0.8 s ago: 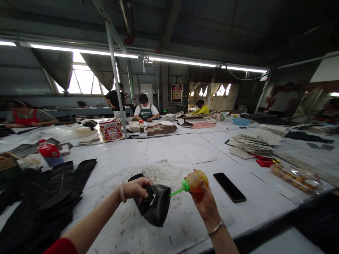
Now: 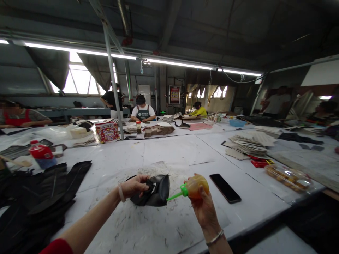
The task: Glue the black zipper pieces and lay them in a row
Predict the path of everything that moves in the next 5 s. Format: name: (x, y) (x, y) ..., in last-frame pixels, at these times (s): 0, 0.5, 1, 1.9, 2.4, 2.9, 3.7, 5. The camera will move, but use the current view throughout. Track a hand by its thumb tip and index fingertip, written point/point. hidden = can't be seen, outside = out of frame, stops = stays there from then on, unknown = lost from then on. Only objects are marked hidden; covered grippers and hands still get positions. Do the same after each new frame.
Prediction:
orange glue bottle with green nozzle: (196, 188) (209, 181) (210, 180) (204, 183) (199, 185) (196, 197) (188, 191) (192, 196)
black zipper piece: (146, 192) (147, 194) (151, 196) (150, 203) (148, 205) (137, 207) (143, 211) (165, 201)
left hand: (149, 189)/(150, 185) (157, 174)/(155, 176) (162, 174)/(158, 176) (164, 174)/(159, 175) (164, 173)/(159, 174) (143, 184)/(137, 180) (147, 206)/(148, 206) (174, 216)/(175, 211)
right hand: (201, 184)/(197, 176) (217, 179)/(210, 174) (216, 178)/(215, 174) (206, 181)/(213, 174) (204, 182)/(203, 177) (203, 190)/(193, 191) (185, 195)/(190, 189) (180, 217)/(177, 215)

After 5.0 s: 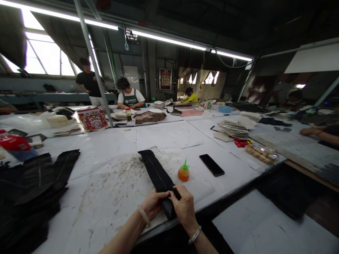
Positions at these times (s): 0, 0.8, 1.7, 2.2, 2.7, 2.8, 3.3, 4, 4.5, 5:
orange glue bottle with green nozzle: (184, 173) (184, 173) (184, 173) (184, 173) (183, 172) (183, 171) (200, 177) (181, 170) (173, 170) (170, 168)
black zipper piece: (160, 179) (162, 179) (158, 185) (156, 188) (156, 192) (156, 193) (154, 195) (148, 194) stops
left hand: (169, 190)/(169, 187) (171, 194)/(170, 189) (166, 200)/(162, 205) (162, 210)/(170, 189) (159, 209)/(163, 197) (160, 209)/(163, 198) (157, 207)/(160, 199) (148, 202)/(153, 195) (147, 203)/(154, 197) (148, 203)/(156, 197)
right hand: (174, 190)/(172, 189) (177, 200)/(168, 191) (160, 197)/(161, 189) (164, 193)/(168, 193) (180, 178)/(183, 169) (182, 177)/(184, 167) (204, 173)/(202, 169) (183, 171)/(183, 157) (173, 176)/(172, 157) (171, 172)/(167, 155)

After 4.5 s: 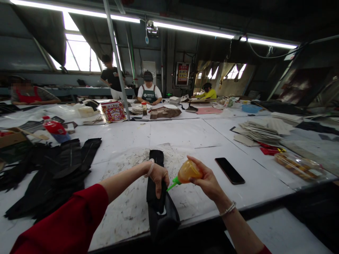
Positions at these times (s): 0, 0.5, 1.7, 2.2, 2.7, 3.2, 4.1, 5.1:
orange glue bottle with green nozzle: (188, 172) (184, 169) (193, 173) (198, 175) (206, 175) (217, 173) (225, 175) (227, 177)
black zipper piece: (158, 192) (158, 193) (158, 190) (158, 189) (161, 186) (166, 178) (169, 174) (172, 157)
left hand: (158, 201)/(164, 195) (158, 200)/(166, 196) (155, 196)/(160, 190) (154, 194)/(159, 187) (158, 185)/(161, 179) (164, 179)/(165, 173) (167, 172)/(167, 168) (175, 154)/(172, 154)
right hand: (187, 178)/(187, 157) (184, 173)/(182, 154) (195, 176)/(190, 158) (201, 177)/(195, 159) (209, 173)/(204, 161) (221, 171)/(217, 160) (228, 175)/(227, 160) (235, 177)/(226, 163)

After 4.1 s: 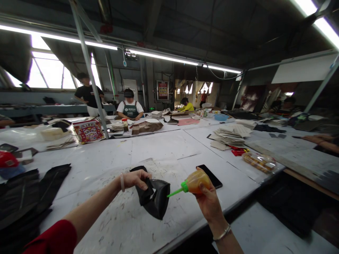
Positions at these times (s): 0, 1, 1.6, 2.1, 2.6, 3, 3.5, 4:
orange glue bottle with green nozzle: (198, 182) (196, 185) (203, 169) (205, 171) (203, 172) (200, 173) (192, 182) (192, 197)
black zipper piece: (148, 192) (150, 173) (145, 179) (146, 181) (145, 185) (146, 185) (142, 187) (144, 184)
left hand: (146, 191)/(147, 186) (152, 170)/(150, 170) (154, 162)/(150, 167) (158, 162)/(155, 167) (161, 161)/(157, 166) (163, 161)/(158, 166) (161, 156)/(156, 162) (143, 183)/(137, 182)
right hand: (200, 182)/(200, 167) (204, 182)/(199, 170) (211, 166)/(210, 160) (211, 167)/(213, 161) (207, 169)/(214, 161) (204, 171)/(210, 162) (199, 173)/(187, 176) (193, 194)/(184, 194)

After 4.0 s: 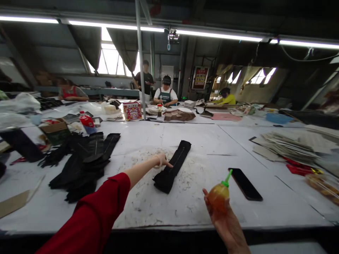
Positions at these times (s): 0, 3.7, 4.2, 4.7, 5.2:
orange glue bottle with green nozzle: (219, 196) (206, 185) stops
black zipper piece: (94, 147) (89, 144) (89, 138) (144, 152) (165, 179)
left hand: (173, 165)/(167, 162) (100, 156)/(90, 157) (101, 147)/(96, 147) (147, 162)/(144, 156) (168, 187)/(174, 191)

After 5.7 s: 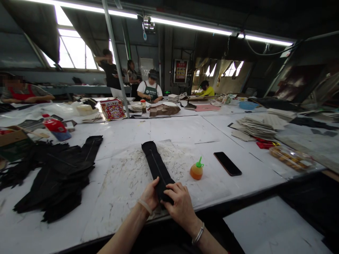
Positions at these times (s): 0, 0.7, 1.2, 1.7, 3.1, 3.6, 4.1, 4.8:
orange glue bottle with green nozzle: (197, 171) (197, 171) (197, 171) (197, 171) (197, 171) (196, 171) (213, 169) (185, 163)
black zipper piece: (158, 171) (160, 172) (161, 172) (161, 177) (159, 181) (159, 182) (155, 183) (152, 184)
left hand: (161, 178)/(167, 181) (171, 188)/(172, 183) (175, 187)/(175, 181) (170, 197)/(170, 188) (168, 199)/(172, 187) (166, 199)/(168, 189) (158, 192)/(162, 186) (154, 190)/(159, 185)
right hand: (164, 200)/(162, 196) (181, 185)/(182, 187) (181, 186)/(189, 179) (172, 198)/(167, 199) (171, 191)/(175, 193) (194, 176)/(198, 168) (223, 164)/(215, 161) (185, 163)/(186, 151)

